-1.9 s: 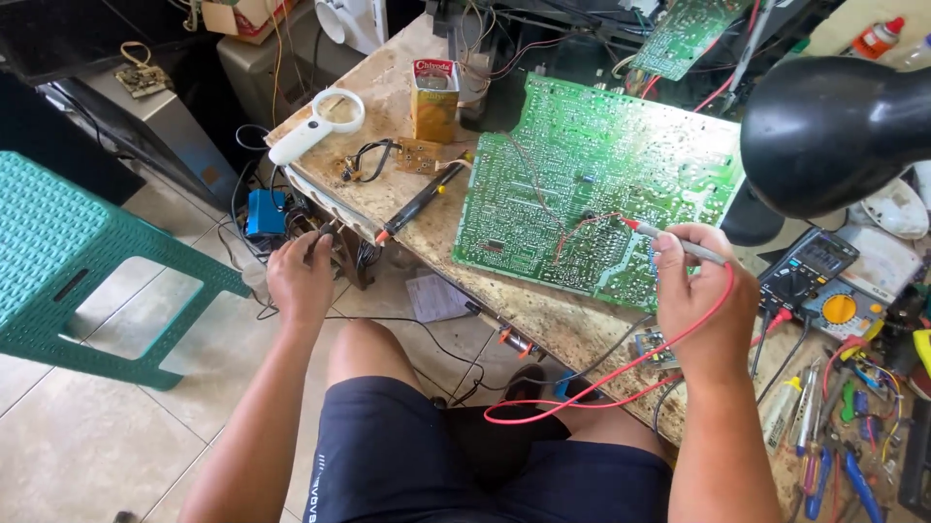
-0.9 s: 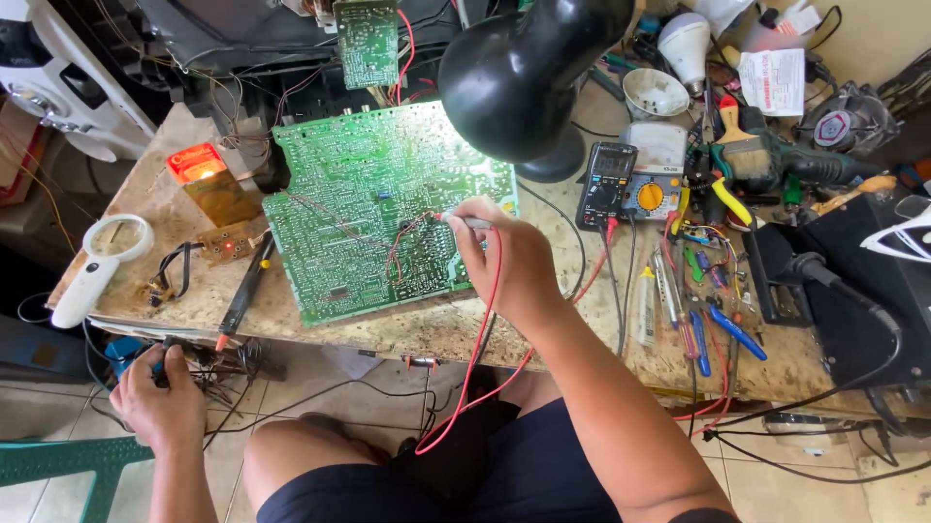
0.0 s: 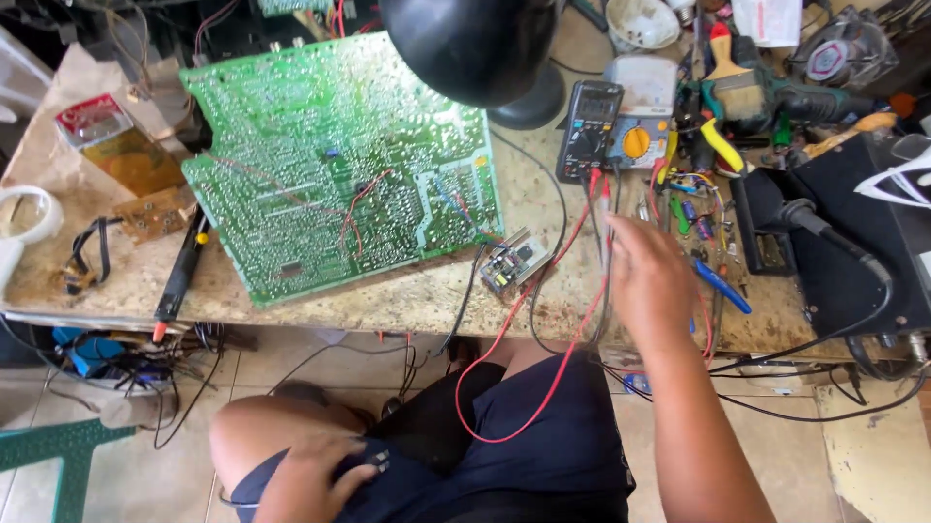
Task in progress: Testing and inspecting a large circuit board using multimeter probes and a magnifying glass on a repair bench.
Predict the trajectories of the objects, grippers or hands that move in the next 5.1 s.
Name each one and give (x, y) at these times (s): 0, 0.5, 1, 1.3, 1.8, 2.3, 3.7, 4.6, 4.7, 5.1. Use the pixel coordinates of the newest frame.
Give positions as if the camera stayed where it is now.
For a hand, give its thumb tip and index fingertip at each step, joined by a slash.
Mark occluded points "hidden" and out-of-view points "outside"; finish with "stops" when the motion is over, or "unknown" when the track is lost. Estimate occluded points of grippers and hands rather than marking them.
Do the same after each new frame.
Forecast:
black power plug with cord: (356, 463) (340, 419) stops
thin metal screwdriver with reddish handle: (667, 278) (668, 280) (665, 282) (671, 281) (434, 358) (416, 336) (432, 311) stops
left hand: (374, 469)/(364, 447) (454, 371)/(444, 368) (491, 383)/(483, 379) (531, 395)/(521, 385) (444, 372)/(434, 338) (424, 349)/(411, 326) (434, 321)/(425, 304) stops
right hand: (623, 245)/(608, 216) (685, 275)/(688, 270) (662, 296)/(677, 297) (672, 317)/(682, 312) (520, 308)/(529, 256) (525, 283)/(518, 249) stops

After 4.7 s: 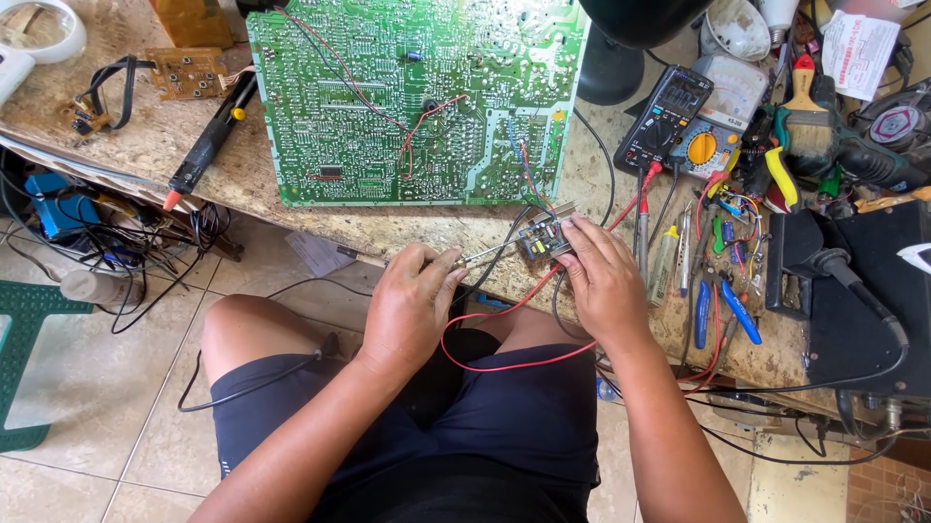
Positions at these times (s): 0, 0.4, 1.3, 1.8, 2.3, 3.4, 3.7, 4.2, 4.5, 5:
red multimeter probe: (644, 232) (644, 232) (644, 232) (644, 232) (644, 232) (644, 232) (644, 232) (644, 232) (647, 240) (616, 245)
black power plug with cord: (327, 346) (327, 346) (327, 346) (327, 346) (327, 346) (327, 346) (327, 346) (326, 344) (325, 346) (255, 329)
thin metal screwdriver with reddish handle: (467, 259) (467, 258) (468, 262) (469, 262) (469, 261) (502, 340) (554, 338) (684, 277) stops
left hand: (463, 271)/(458, 251) (462, 271)/(458, 251) (467, 277)/(461, 258) (467, 272)/(462, 255) (465, 274)/(462, 257) (495, 360)/(501, 332) (520, 369)/(514, 320) (344, 358)/(321, 331) (335, 353)/(322, 347) (264, 335)/(251, 323)
right hand: (562, 257)/(562, 224) (562, 256)/(563, 224) (563, 256)/(564, 224) (563, 256)/(564, 225) (563, 257)/(564, 225) (489, 366)/(494, 349) (554, 354)/(547, 346) (675, 269)/(686, 259) (637, 253)/(646, 239) (582, 292)/(593, 246)

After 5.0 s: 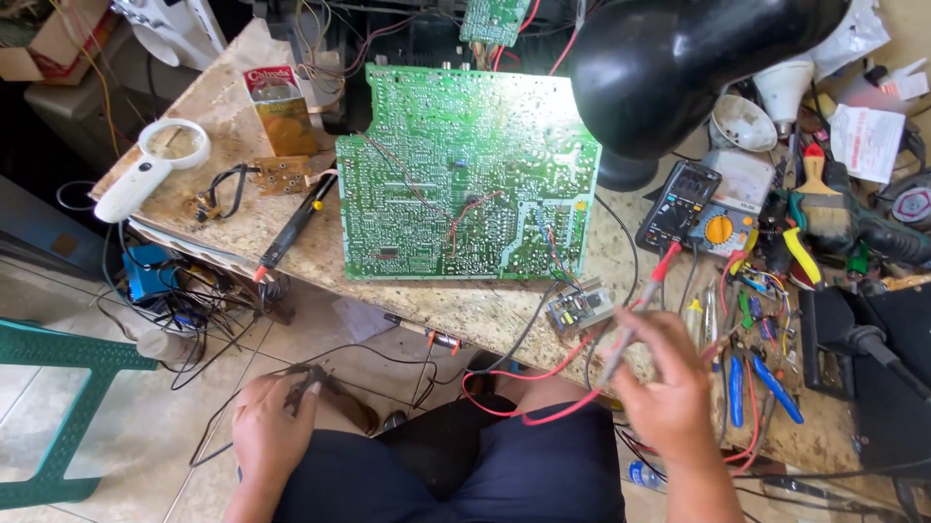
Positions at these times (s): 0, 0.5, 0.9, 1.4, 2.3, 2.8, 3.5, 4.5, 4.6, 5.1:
red multimeter probe: (637, 312) (554, 213) (550, 215) (549, 215) (536, 221) (539, 222) (542, 220) (540, 223) (539, 222) (670, 308)
black power plug with cord: (305, 385) (279, 374) (293, 361) (305, 352) (200, 288) (206, 281) (197, 276) (290, 373) (343, 400) (338, 399)
left hand: (313, 390)/(303, 379) (295, 370)/(282, 370) (308, 356)/(298, 360) (318, 352)/(310, 349) (212, 281)/(199, 275) (217, 276)/(200, 268) (213, 271)/(198, 275) (308, 370)/(300, 363) (357, 403)/(348, 395) (353, 407)/(340, 383)
right hand: (610, 356)/(616, 313) (560, 230)/(556, 220) (548, 230)/(542, 224) (544, 227)/(538, 219) (538, 217)/(534, 214) (530, 225)/(527, 216) (534, 223)/(527, 215) (531, 224)/(525, 216) (529, 224)/(524, 216) (682, 337)/(696, 306)

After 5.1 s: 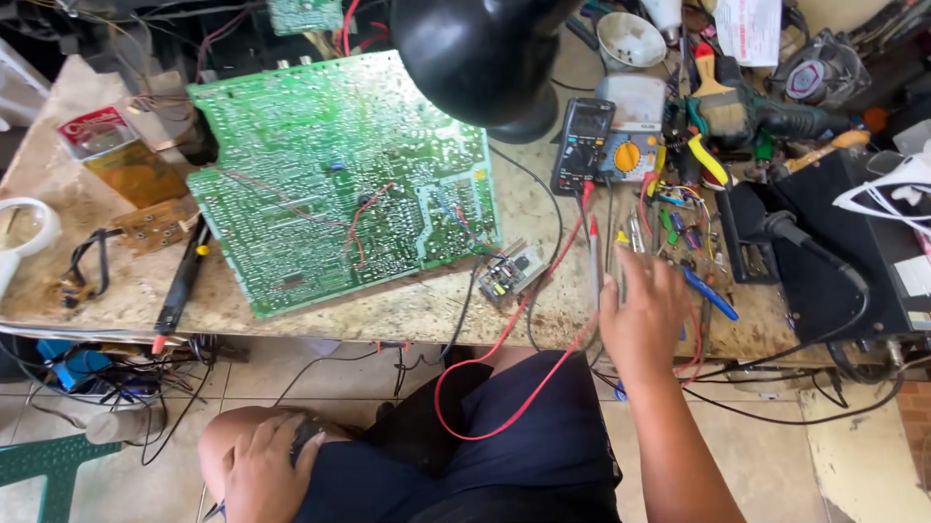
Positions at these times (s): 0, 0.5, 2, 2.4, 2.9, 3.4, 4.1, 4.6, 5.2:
red multimeter probe: (594, 261) (594, 261) (594, 261) (594, 261) (594, 261) (594, 261) (594, 261) (594, 261) (609, 274)
clear tester screwdriver with yellow tip: (621, 247) (646, 257) (440, 330) (442, 326) (441, 324) (441, 323) (545, 356) (619, 251) (619, 251)
left hand: (322, 437)/(302, 416) (462, 391)/(458, 378) (427, 358)/(418, 352) (426, 357)/(419, 347) (420, 353)/(408, 339) (423, 351)/(409, 338) (521, 431)/(506, 401) (337, 424)/(314, 401) (329, 424)/(313, 418)
right hand: (612, 279)/(618, 246) (639, 272)/(650, 258) (515, 301)/(521, 266) (514, 301)/(521, 266) (513, 300)/(520, 266) (512, 301)/(519, 266) (542, 355)/(519, 355) (595, 300)/(584, 277) (619, 300)/(611, 290)

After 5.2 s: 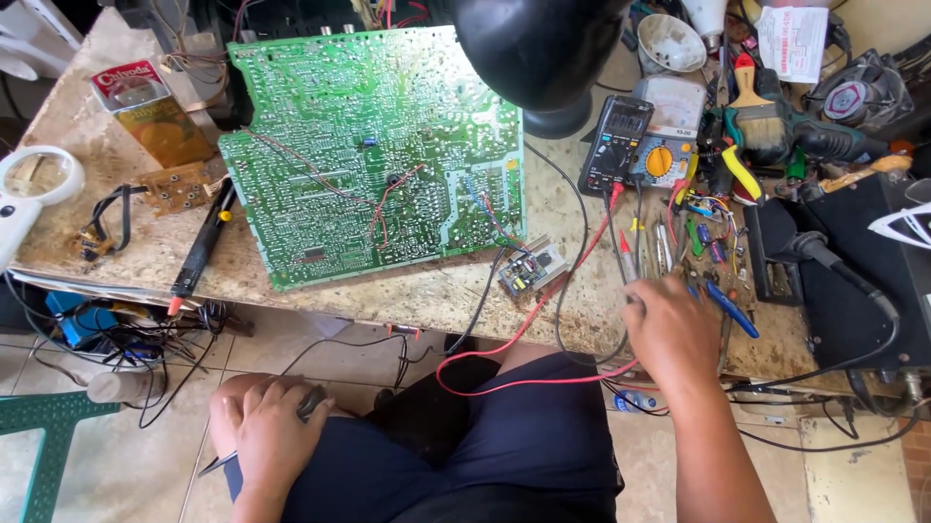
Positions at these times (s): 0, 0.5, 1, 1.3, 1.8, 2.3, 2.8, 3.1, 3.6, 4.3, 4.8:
red multimeter probe: (630, 273) (666, 268) (669, 270) (651, 244) (610, 257) (646, 253) (524, 260) (510, 262) (521, 235) (504, 211) (514, 204)
black power plug with cord: (310, 402) (294, 402) (290, 395) (291, 394) (296, 394) (301, 392) (295, 388) stops
left hand: (329, 401)/(314, 394) (317, 391)/(295, 395) (314, 385)/(302, 392) (314, 383)/(299, 391) (314, 386)/(296, 388) (320, 387)/(302, 392) (309, 383)/(306, 384) stops
right hand: (635, 302)/(627, 292) (627, 293)/(647, 275) (688, 292)/(701, 281) (641, 269)/(642, 250) (549, 293)/(587, 277) (621, 286)/(633, 251) (519, 270)/(516, 257) (506, 275)/(503, 265) (523, 251)/(522, 233) (506, 221)/(506, 207) (521, 213)/(522, 200)

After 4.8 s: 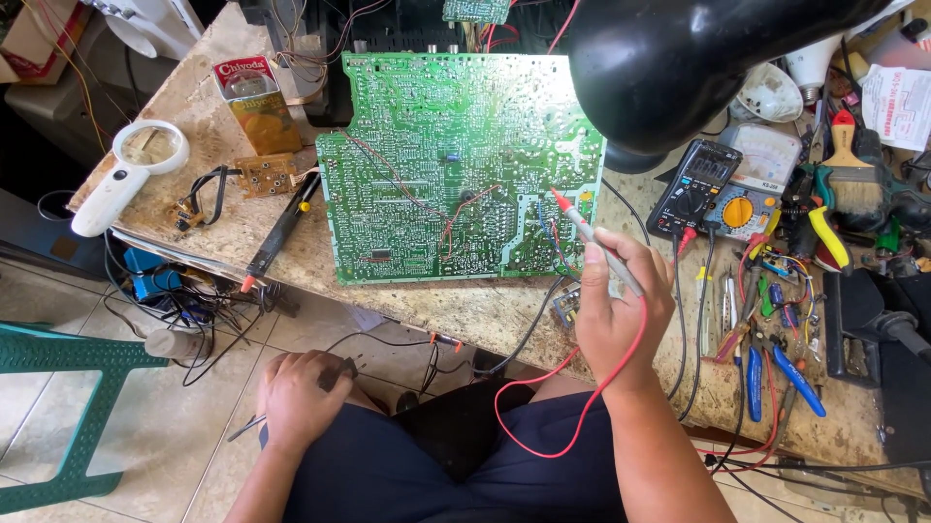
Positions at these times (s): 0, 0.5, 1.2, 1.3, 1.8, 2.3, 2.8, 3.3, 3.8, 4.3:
red multimeter probe: (596, 243) (596, 241) (559, 232) (562, 233) (550, 231) stops
black power plug with cord: (332, 376) (333, 375) (335, 375) (333, 376) (335, 373) (337, 372) (311, 357) (192, 300) (188, 295) (185, 289)
left hand: (346, 373)/(341, 374) (346, 371)/(341, 375) (347, 372)/(341, 373) (345, 371)/(340, 372) (346, 371)/(341, 372) (347, 369)/(341, 371) (321, 353)/(313, 348) (200, 290)/(188, 291) (196, 288)/(190, 285) (200, 282)/(185, 279)
right hand: (595, 250)/(599, 236) (591, 251)/(596, 237) (555, 244)/(555, 232) (560, 243)/(560, 230) (548, 240)/(547, 228) (549, 240)/(547, 227) (541, 236)/(541, 230) (539, 227)/(540, 221) (538, 231)/(542, 225) (534, 235)/(534, 224)

